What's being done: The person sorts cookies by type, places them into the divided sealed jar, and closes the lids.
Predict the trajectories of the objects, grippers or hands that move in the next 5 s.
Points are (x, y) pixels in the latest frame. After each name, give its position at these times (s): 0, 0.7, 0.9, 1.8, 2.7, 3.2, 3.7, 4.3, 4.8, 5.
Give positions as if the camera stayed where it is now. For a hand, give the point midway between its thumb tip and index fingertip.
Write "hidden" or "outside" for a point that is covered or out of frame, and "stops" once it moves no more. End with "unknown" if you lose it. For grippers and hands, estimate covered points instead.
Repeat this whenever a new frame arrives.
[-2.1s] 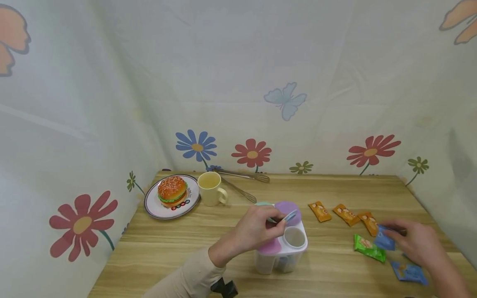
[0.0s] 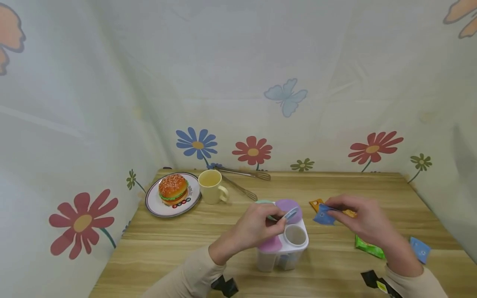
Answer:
blue cookie packet: (325, 215) (313, 217) (309, 219) (297, 226) (295, 236) (294, 236) hidden hidden hidden hidden
right hand: (320, 210) (309, 213) (305, 214) (293, 220) (293, 226) (292, 234) (292, 237) (304, 226) (321, 220) (328, 217)

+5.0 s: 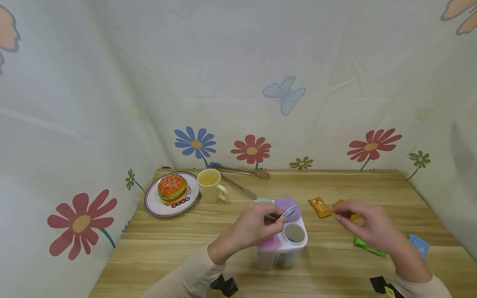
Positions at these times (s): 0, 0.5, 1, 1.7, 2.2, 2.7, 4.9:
right hand: (327, 215) (346, 208) (361, 204) (380, 206) (395, 206) (402, 217) unknown

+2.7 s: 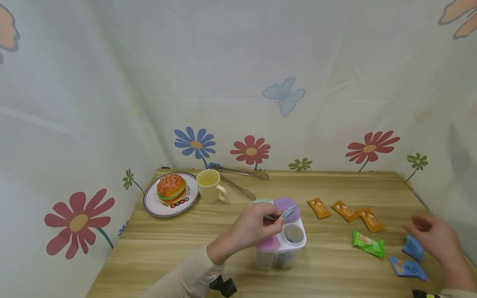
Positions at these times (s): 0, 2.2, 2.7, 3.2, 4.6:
blue cookie packet: (414, 248) hidden hidden (406, 244) (384, 224)

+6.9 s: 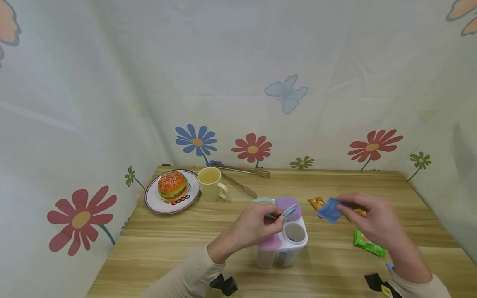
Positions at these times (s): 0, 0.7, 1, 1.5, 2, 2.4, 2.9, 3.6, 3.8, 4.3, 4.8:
blue cookie packet: (331, 210) (315, 215) (310, 217) (302, 219) (298, 222) (297, 223) (295, 227) hidden hidden hidden hidden
right hand: (330, 204) (312, 209) (307, 211) (300, 214) (296, 216) (295, 217) (293, 219) (293, 222) (296, 221) (310, 217) (326, 213)

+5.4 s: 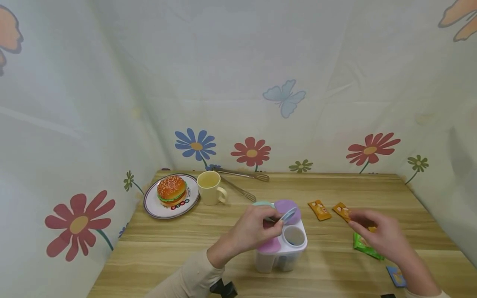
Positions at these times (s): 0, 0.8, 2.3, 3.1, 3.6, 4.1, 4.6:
right hand: (340, 218) (359, 224) (379, 252) (380, 265) (384, 271) stops

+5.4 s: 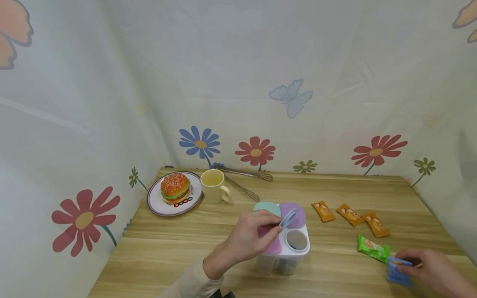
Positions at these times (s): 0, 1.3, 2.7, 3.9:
blue cookie packet: (400, 272) (378, 244) (349, 228) (325, 224)
right hand: (385, 262) (369, 238) (342, 225) (319, 222)

